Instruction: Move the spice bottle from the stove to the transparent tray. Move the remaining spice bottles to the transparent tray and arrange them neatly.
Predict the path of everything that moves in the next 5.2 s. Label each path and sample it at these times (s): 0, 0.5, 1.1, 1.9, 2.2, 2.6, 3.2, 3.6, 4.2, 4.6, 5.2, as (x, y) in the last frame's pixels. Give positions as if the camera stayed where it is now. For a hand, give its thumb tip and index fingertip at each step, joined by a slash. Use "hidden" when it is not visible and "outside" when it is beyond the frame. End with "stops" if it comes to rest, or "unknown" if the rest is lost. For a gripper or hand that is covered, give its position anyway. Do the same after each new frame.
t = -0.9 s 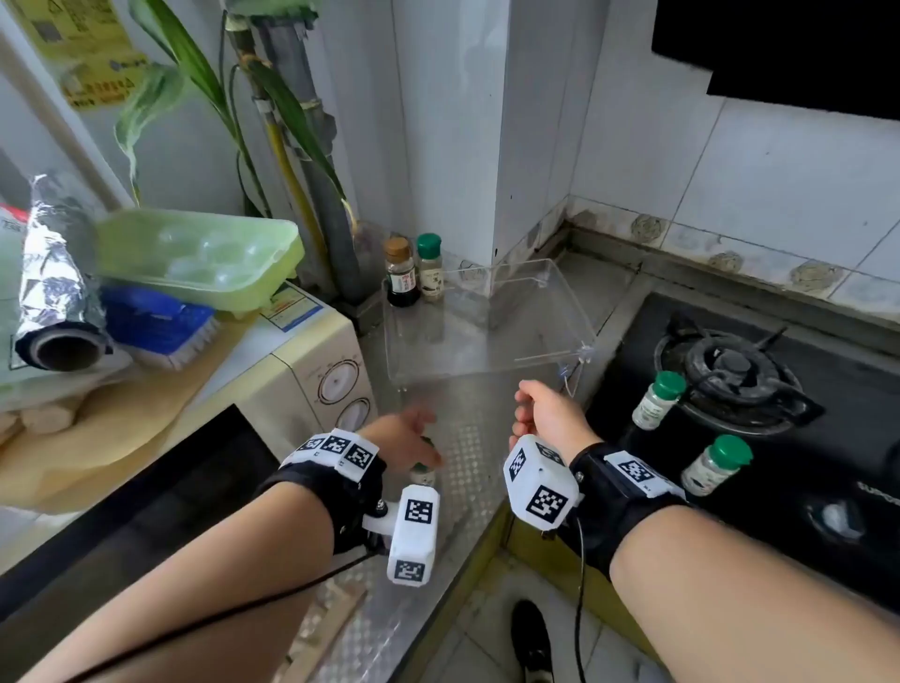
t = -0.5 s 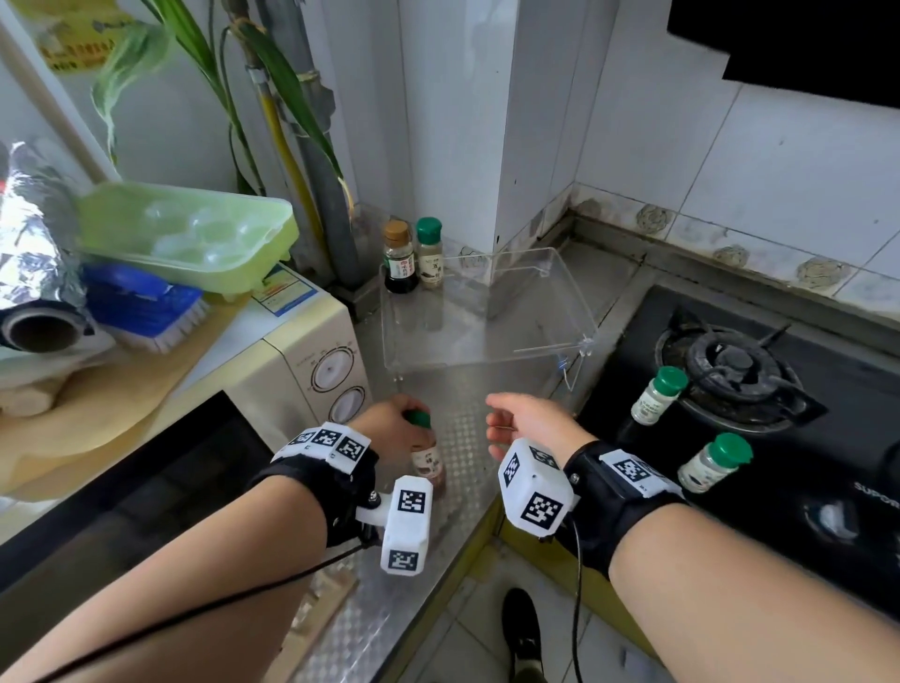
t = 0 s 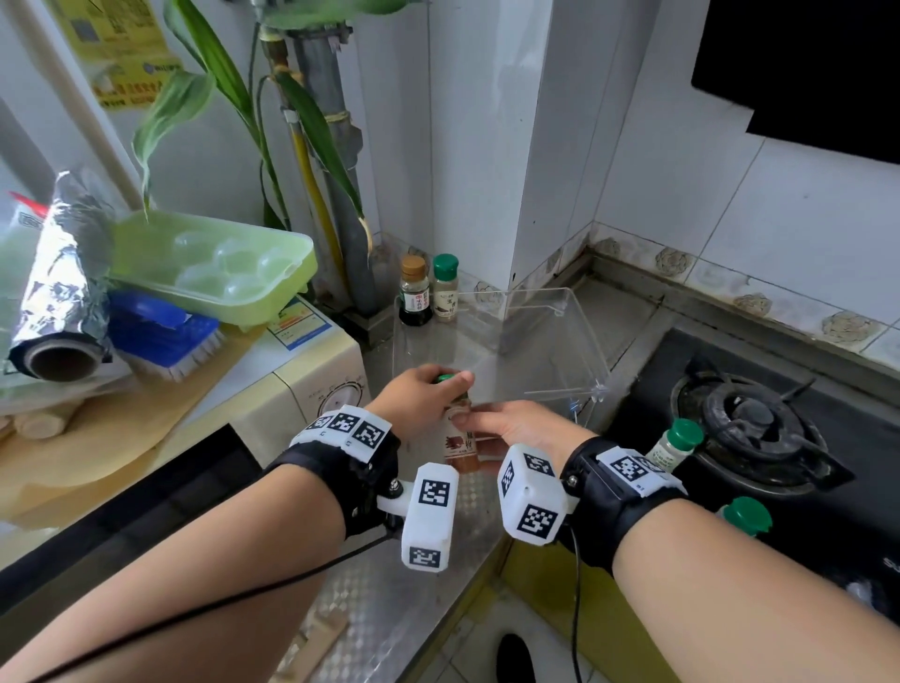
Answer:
green-capped bottle of reddish spice: (458, 424) (482, 325) (479, 290) stops
green-capped white-label spice bottle: (740, 520) (740, 520) (740, 520) (740, 520) (740, 520) (740, 520) (742, 523) (699, 488) (658, 409) (637, 384) (621, 380)
green-capped bottle of pale spice: (672, 448) (672, 448) (672, 448) (672, 448) (672, 448) (672, 448) (672, 448) (672, 448) (672, 448) (672, 447) (656, 414)
left hand: (472, 370)/(463, 377) (450, 296)/(452, 310) (441, 321)/(448, 311) (475, 321)/(481, 314) (556, 324)/(566, 319) (693, 387)/(692, 382) (716, 431)/(711, 437) (726, 490)/(695, 465) (672, 404)/(657, 400) (646, 377)/(640, 372) (627, 371)/(629, 373)
right hand: (450, 423)/(447, 421) (471, 329)/(475, 319) (472, 296)/(477, 277) (509, 305)/(516, 291) (597, 313)/(602, 306) (721, 379)/(725, 382) (739, 513)/(749, 495) (730, 455)/(728, 468) (706, 381)/(701, 400) (664, 440)/(684, 418) (679, 392)/(676, 376)

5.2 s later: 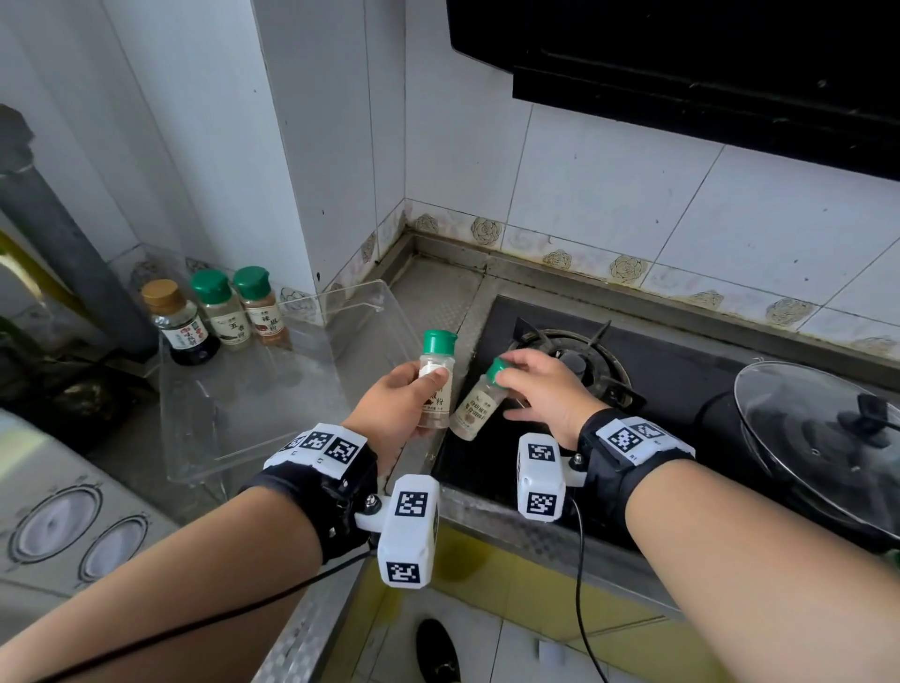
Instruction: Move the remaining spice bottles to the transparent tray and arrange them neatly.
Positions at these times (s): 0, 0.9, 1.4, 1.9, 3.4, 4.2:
green-capped white-label spice bottle: (436, 379) (315, 352) (240, 355) (234, 352) (341, 292) (327, 289)
green-capped bottle of pale spice: (481, 400) (359, 333) (314, 302) (300, 304) stops
left hand: (441, 368)/(447, 367) (314, 333)/(326, 336) (236, 332)/(247, 339) (231, 334)/(244, 338) (258, 321)/(260, 322) (242, 324)/(247, 317)
right hand: (494, 376)/(491, 358) (344, 350)/(343, 327) (300, 316)/(306, 284) (284, 313)/(287, 283) (337, 318)/(341, 305) (320, 317)/(328, 295)

